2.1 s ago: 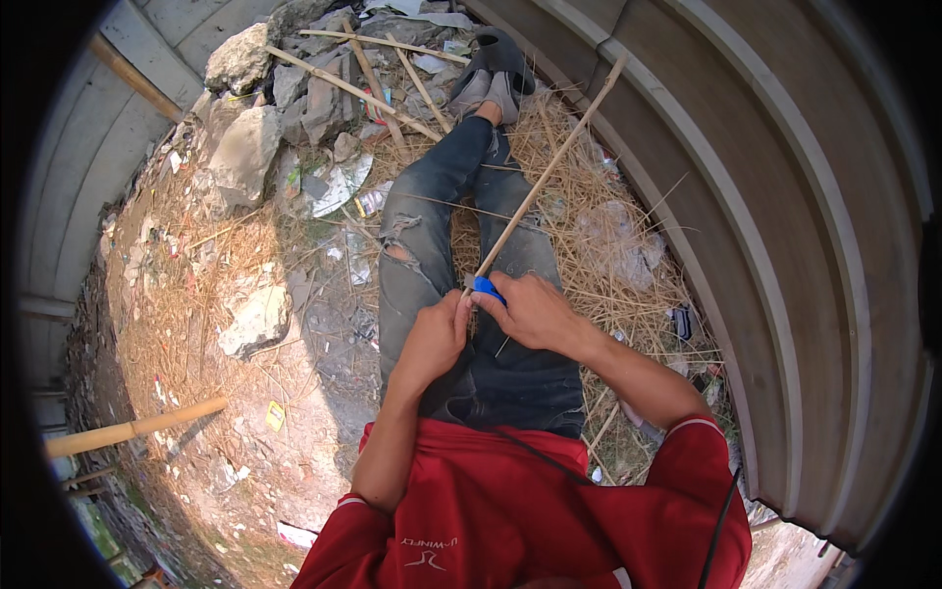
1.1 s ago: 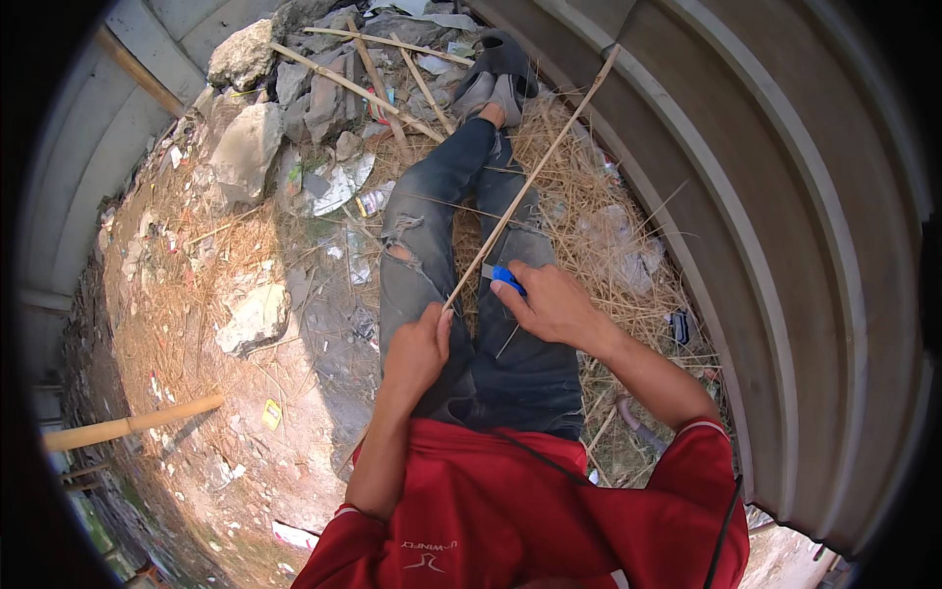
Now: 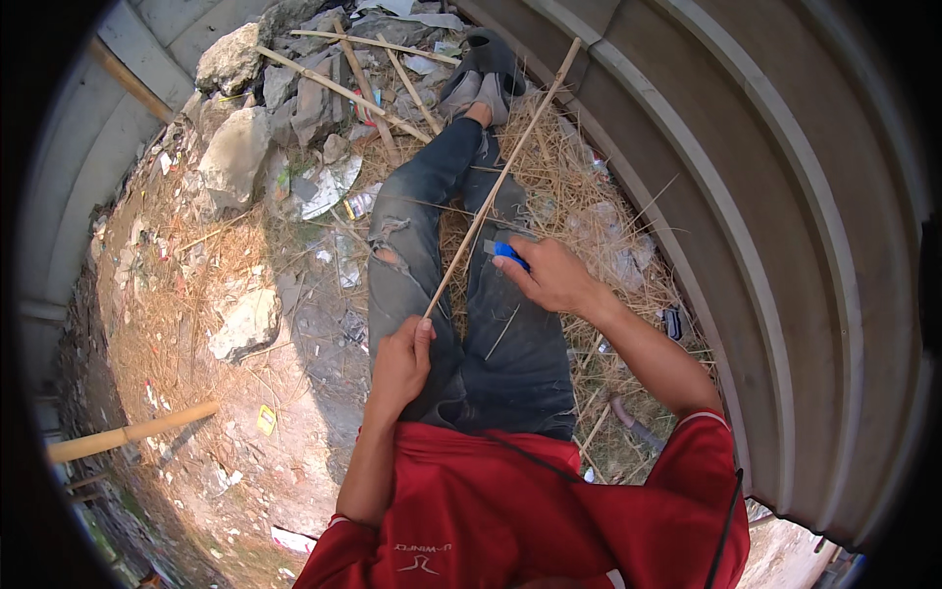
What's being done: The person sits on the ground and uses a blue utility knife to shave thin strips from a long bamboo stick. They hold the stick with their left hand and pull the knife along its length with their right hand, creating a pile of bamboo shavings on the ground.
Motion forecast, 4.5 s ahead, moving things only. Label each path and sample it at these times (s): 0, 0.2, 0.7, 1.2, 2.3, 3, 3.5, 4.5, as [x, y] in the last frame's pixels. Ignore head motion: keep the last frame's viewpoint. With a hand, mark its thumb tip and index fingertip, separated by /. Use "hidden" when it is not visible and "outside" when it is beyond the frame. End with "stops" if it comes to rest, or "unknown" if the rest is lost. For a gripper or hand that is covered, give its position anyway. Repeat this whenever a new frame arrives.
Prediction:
long bamboo stick: [462, 250] [467, 257] [491, 272] [476, 274] [468, 249] [483, 273] [481, 270] [130, 289]
blue utility knife: [506, 253] [500, 228] [606, 159] [515, 250] [504, 224] [602, 167] [607, 166] [628, 185]
left hand: [428, 322]/[427, 336] [431, 328]/[425, 340] [434, 342]/[426, 358] [441, 327]/[438, 346] [425, 322]/[416, 341] [411, 351]/[406, 374] [408, 346]/[406, 373] [148, 275]/[165, 250]
right hand: [502, 259]/[518, 255] [497, 227]/[515, 235] [596, 159]/[602, 168] [509, 257]/[525, 256] [507, 220]/[521, 228] [588, 168]/[601, 180] [592, 167]/[602, 154] [604, 161]/[606, 157]

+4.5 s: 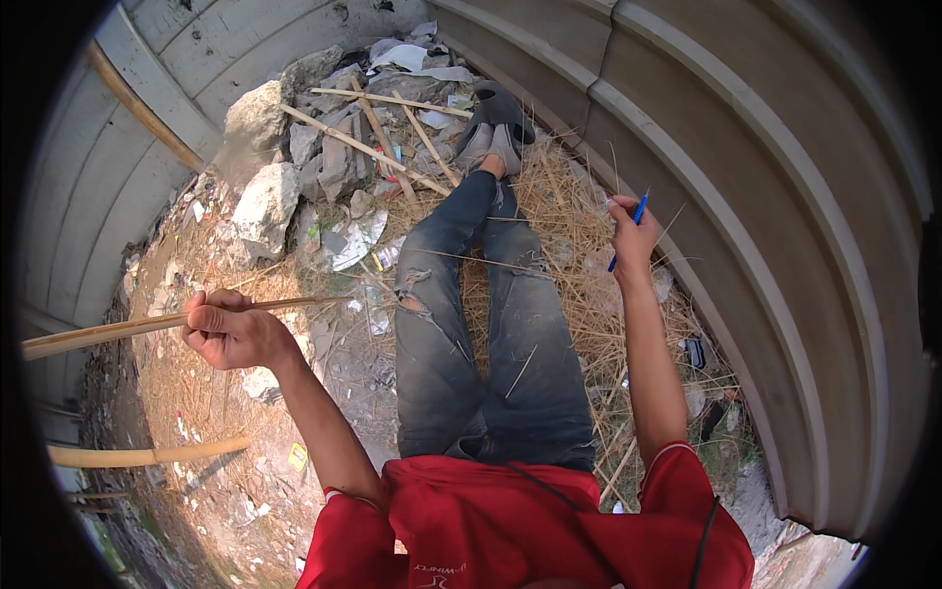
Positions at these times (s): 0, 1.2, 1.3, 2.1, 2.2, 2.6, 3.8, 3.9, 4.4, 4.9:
long bamboo stick: [180, 320] [538, 280] [539, 280] [453, 230] [448, 228] [463, 213] [499, 181] [495, 184] [516, 201] [520, 196]
blue utility knife: [634, 224] [597, 238] [603, 237] [462, 302] [451, 304] [539, 21] [521, 159] [526, 155] [609, 102] [610, 95]
left hand: [197, 310]/[211, 290] [503, 367]/[481, 335] [499, 368]/[477, 336] [418, 319]/[442, 295] [408, 316]/[443, 296] [414, 303]/[457, 290] [482, 207]/[499, 207] [482, 209]/[500, 209] [488, 234]/[510, 236] [484, 231]/[515, 239]
right hand: [610, 203]/[612, 199] [576, 202]/[569, 209] [583, 198]/[578, 208] [450, 313]/[474, 296] [442, 315]/[467, 295] [512, 32]/[539, 45] [512, 158]/[535, 177] [522, 143]/[546, 165] [599, 98]/[618, 117] [596, 90]/[609, 108]

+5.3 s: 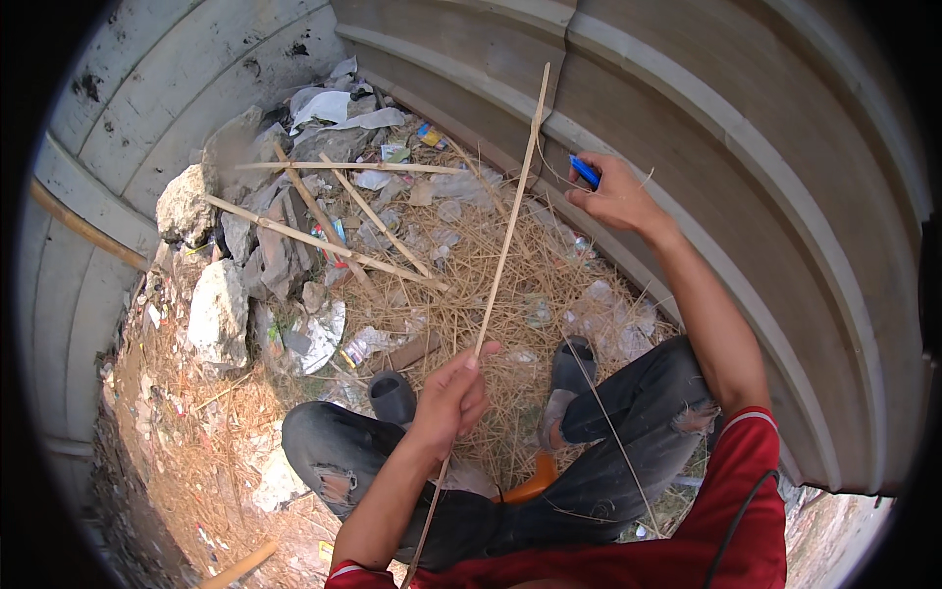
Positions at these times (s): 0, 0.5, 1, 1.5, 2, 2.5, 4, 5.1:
long bamboo stick: [490, 305] [527, 308] [535, 315] [425, 309] [455, 304] [480, 318] [498, 325] [485, 312]
blue utility knife: [586, 172] [619, 152] [643, 162] [597, 168] [478, 277] [538, 187] [576, 175] [558, 212]
left hand: [473, 359]/[496, 348] [496, 370]/[518, 361] [505, 377]/[525, 364] [423, 309]/[438, 293] [452, 332]/[468, 306] [461, 373]/[467, 343] [475, 395]/[480, 395] [455, 362]/[491, 375]
right hand: [563, 191]/[580, 176] [592, 147]/[592, 138] [641, 120]/[638, 125] [580, 166]/[593, 180] [480, 275]/[499, 270] [520, 209]/[530, 216] [555, 177]/[563, 156] [514, 228]/[521, 225]

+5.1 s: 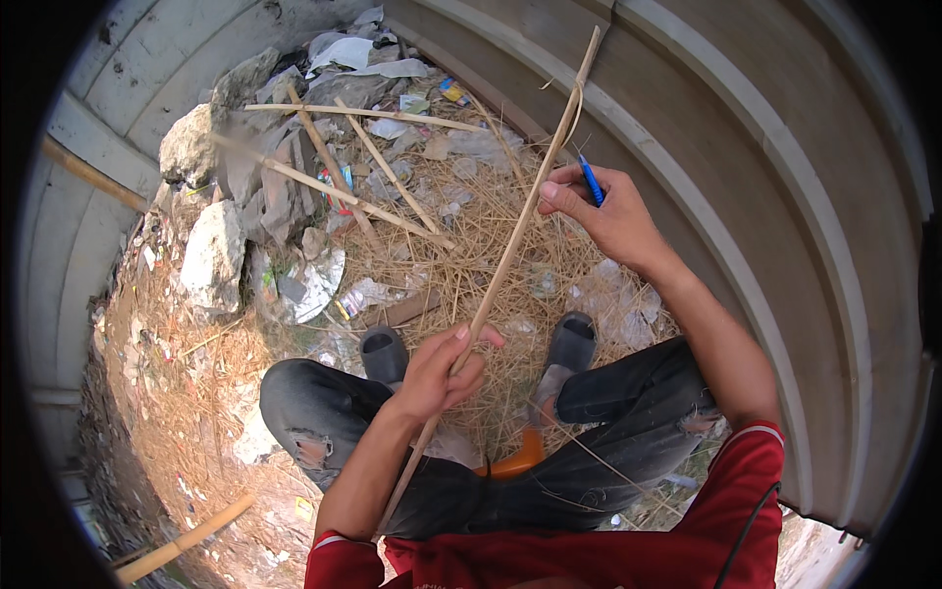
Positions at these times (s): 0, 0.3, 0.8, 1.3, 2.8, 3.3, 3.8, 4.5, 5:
long bamboo stick: [500, 275] [505, 264] [514, 260] [509, 257] [479, 262] [499, 256] [480, 262] [469, 271] [473, 271]
blue utility knife: [592, 181] [564, 207] [593, 155] [531, 232] [518, 205] [555, 157] [506, 236] [495, 275] [502, 268]
left hand: [463, 326]/[498, 343] [472, 323]/[503, 316] [473, 347]/[492, 313] [466, 341]/[491, 316] [453, 340]/[476, 311] [461, 348]/[482, 314] [434, 330]/[476, 307] [390, 314]/[466, 291] [429, 315]/[460, 289]
right hand: [544, 190]/[549, 189] [521, 206]/[525, 219] [581, 161]/[582, 178] [535, 218]/[561, 242] [512, 209]/[535, 234] [541, 175]/[555, 208] [508, 236]/[518, 256] [479, 289]/[498, 316] [478, 305]/[487, 310]

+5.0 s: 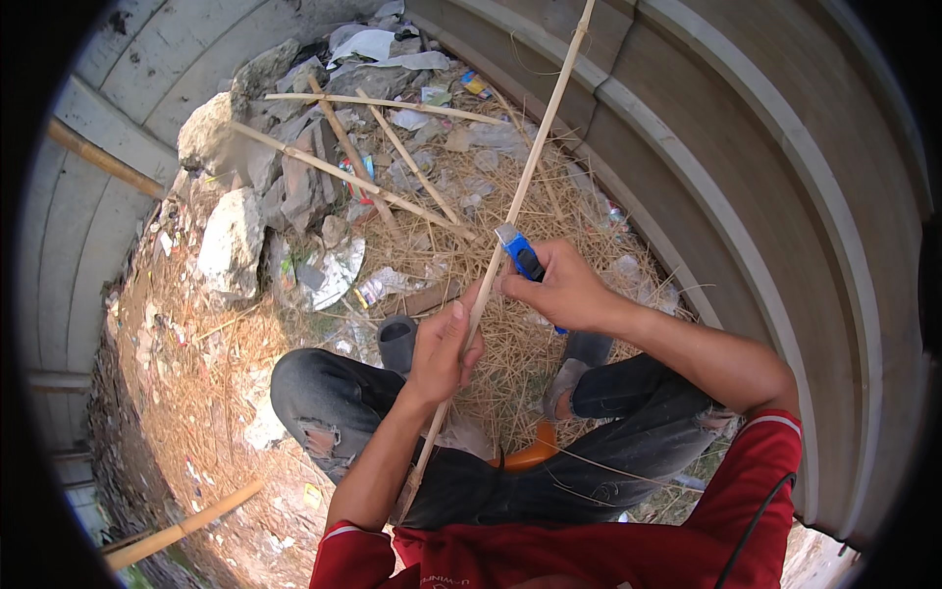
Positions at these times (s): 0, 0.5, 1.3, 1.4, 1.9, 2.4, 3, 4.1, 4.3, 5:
long bamboo stick: [496, 259] [455, 257] [532, 253] [531, 253] [525, 253] [511, 251] [524, 245] [523, 246] [528, 244] [520, 242]
blue utility knife: [524, 258] [571, 369] [595, 146] [592, 146] [581, 182] [549, 192] [564, 187] [546, 271] [584, 192] [521, 267]
left hand: [451, 301]/[482, 278] [443, 294]/[450, 268] [500, 336]/[503, 294] [501, 338]/[503, 295] [490, 344]/[494, 308] [485, 336]/[491, 297] [483, 342]/[489, 301] [490, 335]/[491, 293] [492, 339]/[493, 297] [487, 342]/[490, 297]
right hand: [500, 293]/[508, 299] [581, 399]/[585, 387] [593, 147]/[609, 183] [589, 151]/[608, 191] [583, 169]/[603, 211] [549, 196]/[579, 234] [554, 200]/[580, 242] [530, 306]/[558, 301] [568, 194]/[591, 221] [524, 255]/[554, 286]

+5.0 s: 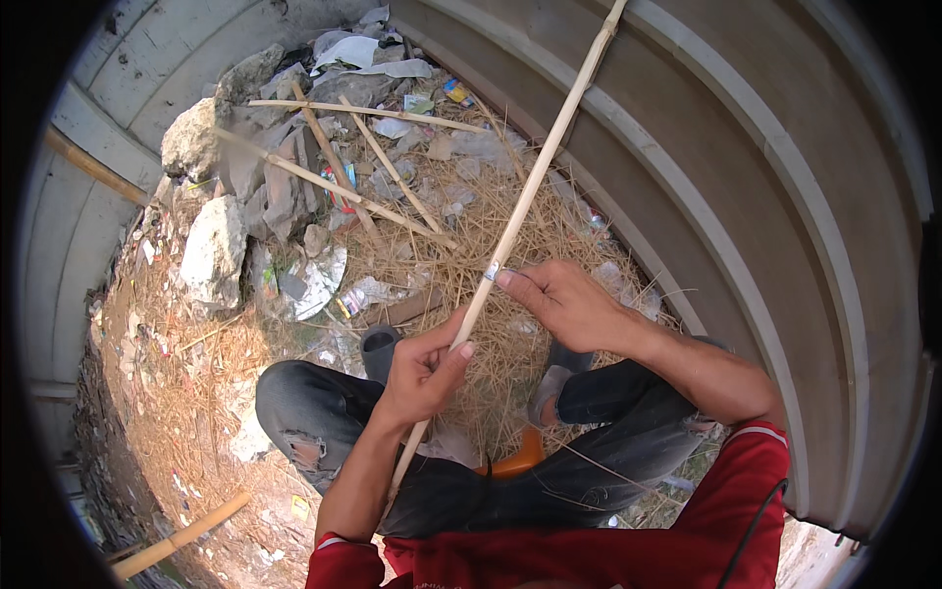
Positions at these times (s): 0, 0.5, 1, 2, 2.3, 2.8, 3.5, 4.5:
long bamboo stick: [503, 250] [499, 255] [458, 243] [528, 176] [526, 173] [517, 180] [507, 185] [498, 186]
blue utility knife: [505, 275] [543, 247] [525, 393] [589, 117] [590, 114] [561, 143] [521, 199] [481, 258]
left hand: [472, 351]/[474, 305] [473, 351]/[476, 303] [441, 324]/[444, 284] [461, 365]/[470, 355] [452, 367]/[465, 361] [450, 366]/[464, 356] [444, 359]/[459, 350] [442, 360]/[453, 332]
right hand: [508, 264]/[538, 293] [509, 284]/[539, 291] [527, 399]/[524, 387] [557, 109]/[573, 141] [585, 111]/[596, 141] [551, 143]/[575, 179] [511, 199]/[537, 224] [483, 248]/[518, 284]

